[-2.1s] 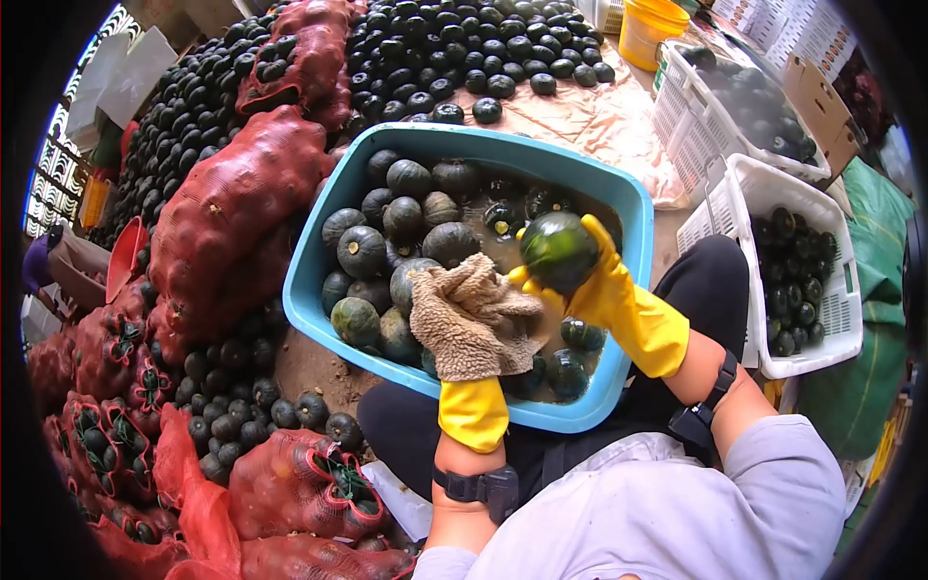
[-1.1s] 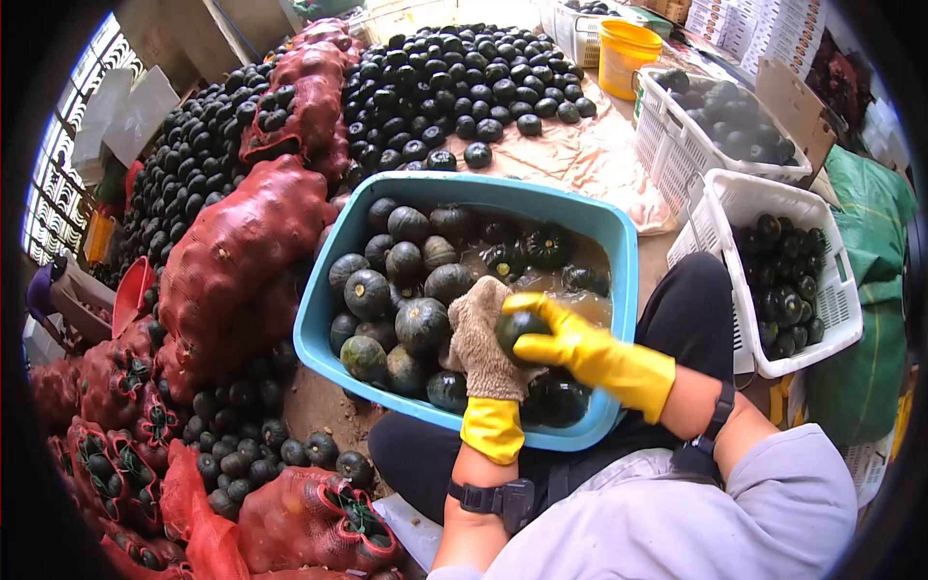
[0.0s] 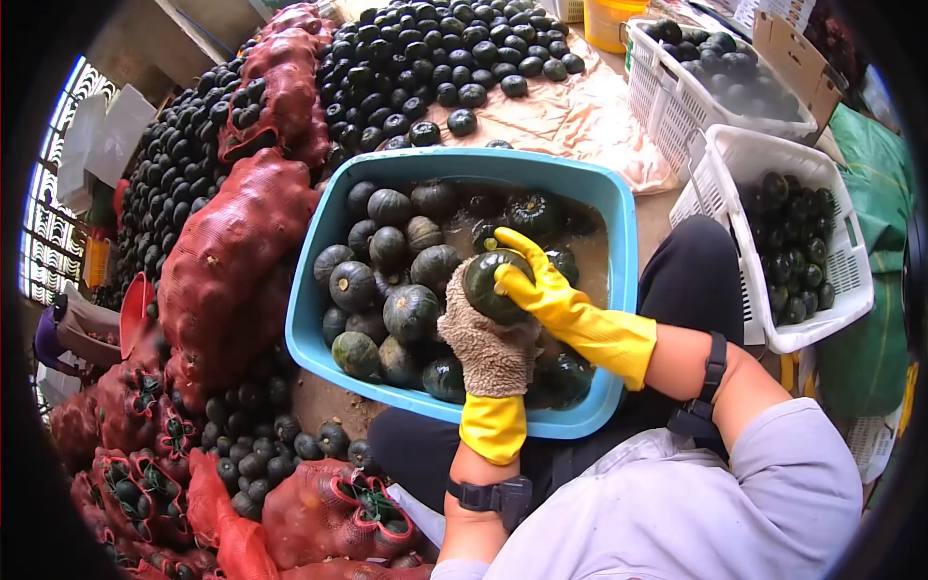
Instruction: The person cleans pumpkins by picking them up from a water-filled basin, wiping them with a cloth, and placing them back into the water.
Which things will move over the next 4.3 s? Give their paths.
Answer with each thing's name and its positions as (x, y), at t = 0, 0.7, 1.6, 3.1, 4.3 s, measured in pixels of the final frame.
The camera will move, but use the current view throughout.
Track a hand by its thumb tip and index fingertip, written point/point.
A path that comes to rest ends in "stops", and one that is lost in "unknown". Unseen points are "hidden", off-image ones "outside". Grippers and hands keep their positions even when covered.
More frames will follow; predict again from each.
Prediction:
beige fluffy cloth: (486, 336) (465, 349) (467, 338) (485, 338) (456, 352)
dark green pumpkin: (497, 286) (488, 308) (527, 327) hidden hidden
dark green pumpkin: hidden hidden hidden (510, 262) (490, 321)
left hand: (534, 291)/(495, 264) (505, 303)/(471, 285) (508, 310)/(486, 300) (540, 302)/(514, 260) (523, 327)/(472, 288)
right hand: (496, 275)/(497, 237) (488, 296)/(480, 272) (535, 285)/(508, 304) (495, 275)/(506, 229) (489, 340)/(475, 285)

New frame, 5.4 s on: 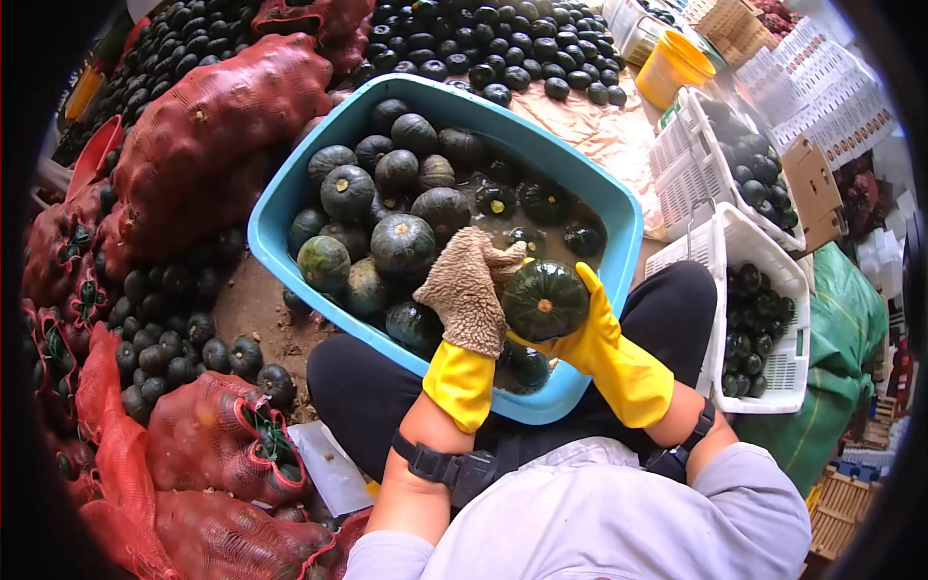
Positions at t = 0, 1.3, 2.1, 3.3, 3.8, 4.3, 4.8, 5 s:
beige fluffy cloth: (467, 287) (506, 299) (455, 298) (460, 289) (462, 284) (463, 281) (461, 281) (476, 284)
dark green pumpkin: hidden (537, 219) (486, 261) (503, 269) (527, 278) hidden hidden hidden
dark green pumpkin: hidden hidden hidden hidden hidden (561, 313) (527, 268) (516, 265)
left hand: (508, 246)/(487, 248) (547, 248)/(549, 227) (483, 245)/(486, 233) (514, 257)/(500, 238) (509, 263)/(484, 244) (455, 225)/(485, 226) (459, 226)/(472, 229) (529, 248)/(526, 234)
right hand: (582, 257)/(522, 267) (507, 213)/(513, 202) (488, 243)/(486, 218) (499, 270)/(512, 232) (565, 241)/(518, 249) (571, 317)/(563, 281) (521, 268)/(506, 254) (494, 271)/(510, 227)

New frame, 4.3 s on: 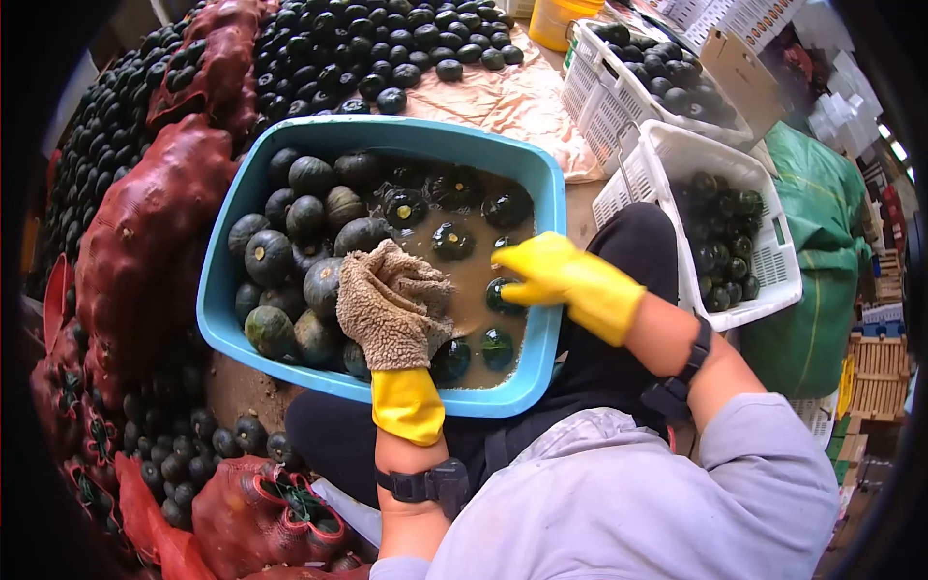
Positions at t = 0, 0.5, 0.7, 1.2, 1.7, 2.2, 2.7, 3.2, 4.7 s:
beige fluffy cloth: (389, 304) (388, 304) (399, 304) (409, 312) (403, 321) (392, 313) (390, 314) (398, 306) (396, 303)
dark green pumpkin: (505, 296) (453, 266) (429, 272) (424, 270) (419, 270) (428, 285) (440, 289) hidden hidden
dark green pumpkin: hidden hidden hidden hidden hidden hidden hidden (503, 257) (432, 278)
left hand: (361, 254)/(390, 244) (367, 252)/(381, 251) (436, 250)/(430, 237) (448, 257)/(414, 220) (447, 267)/(402, 245) (439, 285)/(406, 250) (443, 280)/(406, 255) (360, 257)/(397, 249) (445, 269)/(415, 229)
right hand: (515, 297)/(497, 263) (445, 269)/(430, 258) (409, 286)/(408, 239) (405, 280)/(397, 240) (429, 246)/(421, 214) (427, 315)/(411, 254) (437, 304)/(429, 250) (506, 263)/(495, 231) (414, 287)/(412, 241)

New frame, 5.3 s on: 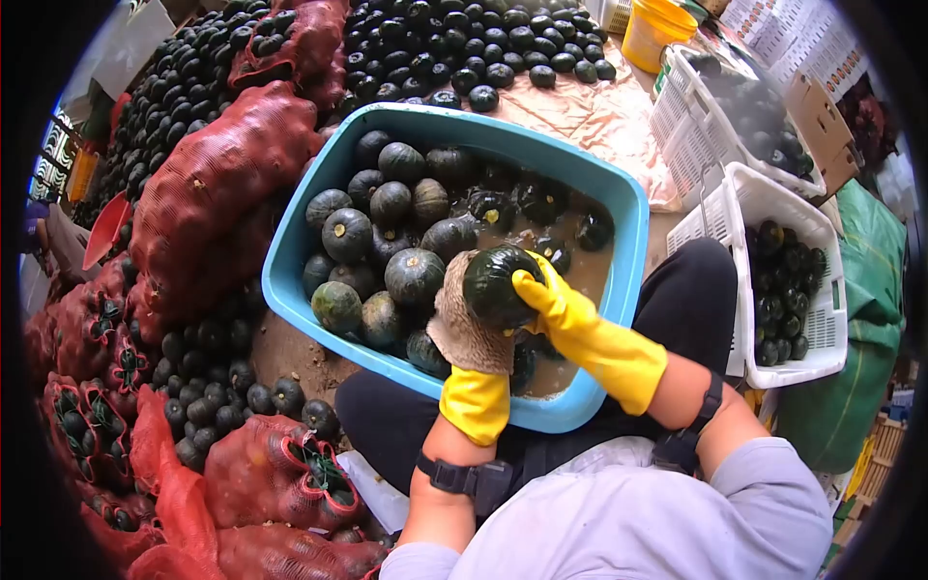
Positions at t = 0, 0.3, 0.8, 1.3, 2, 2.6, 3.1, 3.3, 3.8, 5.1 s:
beige fluffy cloth: (467, 322) (452, 317) (462, 317) (471, 310) (467, 303) (500, 313) (475, 306) (461, 311) (451, 324) (482, 312)
dark green pumpkin: (502, 287) (506, 302) (496, 279) (529, 300) hidden hidden hidden hidden hidden hidden
dark green pumpkin: hidden hidden hidden hidden hidden (534, 243) (521, 276) (523, 317) (502, 297) (548, 306)
left hand: (527, 299)/(491, 260) (520, 302)/(493, 259) (519, 285)/(477, 252) (495, 271)/(484, 270) (488, 275)/(464, 260) (508, 269)/(491, 249) (499, 265)/(486, 244) (505, 305)/(486, 279) (514, 314)/(478, 262) (531, 323)/(501, 264)
right hand: (511, 282)/(503, 256) (505, 309)/(492, 258) (500, 270)/(504, 234) (550, 238)/(505, 263) (551, 339)/(539, 303) (513, 252)/(518, 218) (525, 253)/(515, 229) (516, 299)/(504, 274) (504, 299)/(497, 260) (576, 260)/(528, 277)

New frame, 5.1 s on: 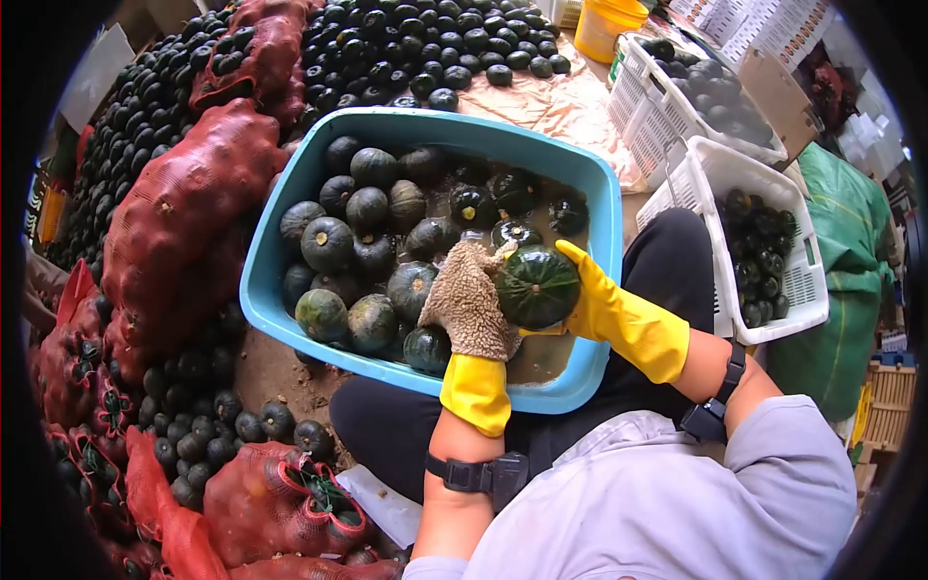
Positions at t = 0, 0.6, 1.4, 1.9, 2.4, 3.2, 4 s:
beige fluffy cloth: (470, 302) (499, 298) (479, 301) (469, 293) (502, 297) (460, 304) (447, 308)
dark green pumpkin: hidden hidden hidden (494, 271) (513, 222) (503, 288) (500, 285)
left hand: (520, 307)/(483, 251) (537, 291)/(523, 277) (495, 268)/(490, 262) (510, 256)/(472, 226) (551, 266)/(514, 216) (528, 299)/(489, 248) (530, 307)/(479, 244)
right hand: (560, 235)/(512, 260) (528, 274)/(540, 252) (499, 218)/(505, 171) (488, 283)/(473, 232) (489, 239)/(504, 195) (505, 301)/(479, 244) (506, 305)/(488, 247)

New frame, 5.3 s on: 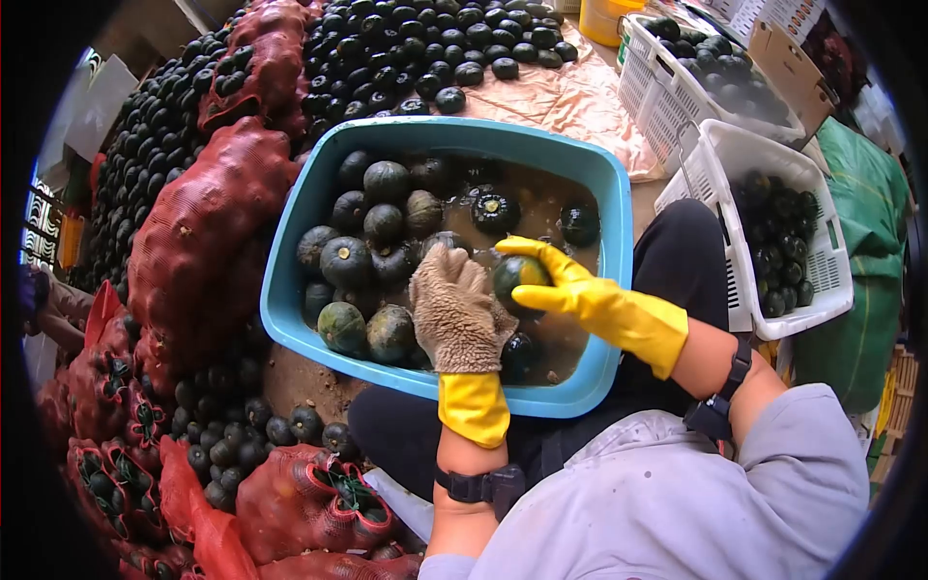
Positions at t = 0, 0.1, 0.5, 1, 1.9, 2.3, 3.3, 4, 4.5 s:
beige fluffy cloth: (457, 310) (479, 307) (492, 308) (468, 315) (471, 319) (470, 317) (449, 308) (488, 309) (470, 321)
dark green pumpkin: (521, 283) (504, 277) (513, 226) (506, 301) (500, 274) (496, 282) hidden hidden hidden
dark green pumpkin: hidden hidden hidden hidden hidden hidden hidden (510, 244) (499, 291)
left hand: (473, 266)/(460, 249) (515, 277)/(489, 250) (517, 272)/(520, 239) (524, 290)/(509, 258) (516, 279)/(483, 253) (481, 263)/(477, 239) (417, 263)/(438, 249) (532, 273)/(505, 228) (519, 291)/(495, 255)
right hand: (510, 304)/(501, 254) (490, 270)/(486, 237) (500, 240)/(506, 208) (505, 272)/(492, 243) (501, 291)/(492, 246) (497, 319)/(494, 243) (527, 296)/(519, 255) (494, 271)/(499, 225) (501, 257)/(490, 231)

